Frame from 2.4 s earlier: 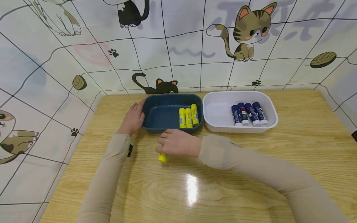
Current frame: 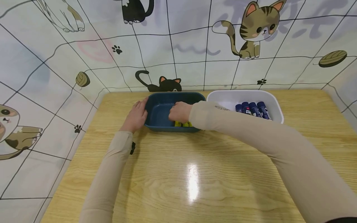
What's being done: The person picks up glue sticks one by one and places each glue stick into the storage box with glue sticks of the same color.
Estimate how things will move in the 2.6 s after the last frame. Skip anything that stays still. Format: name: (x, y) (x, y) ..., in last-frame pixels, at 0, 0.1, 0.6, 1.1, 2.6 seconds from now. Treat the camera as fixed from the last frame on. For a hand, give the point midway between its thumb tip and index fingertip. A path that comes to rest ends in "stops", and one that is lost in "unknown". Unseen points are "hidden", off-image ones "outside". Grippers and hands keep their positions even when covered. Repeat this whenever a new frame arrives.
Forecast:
right hand: (180, 120) (180, 120) (181, 121) (181, 121) (214, 119)

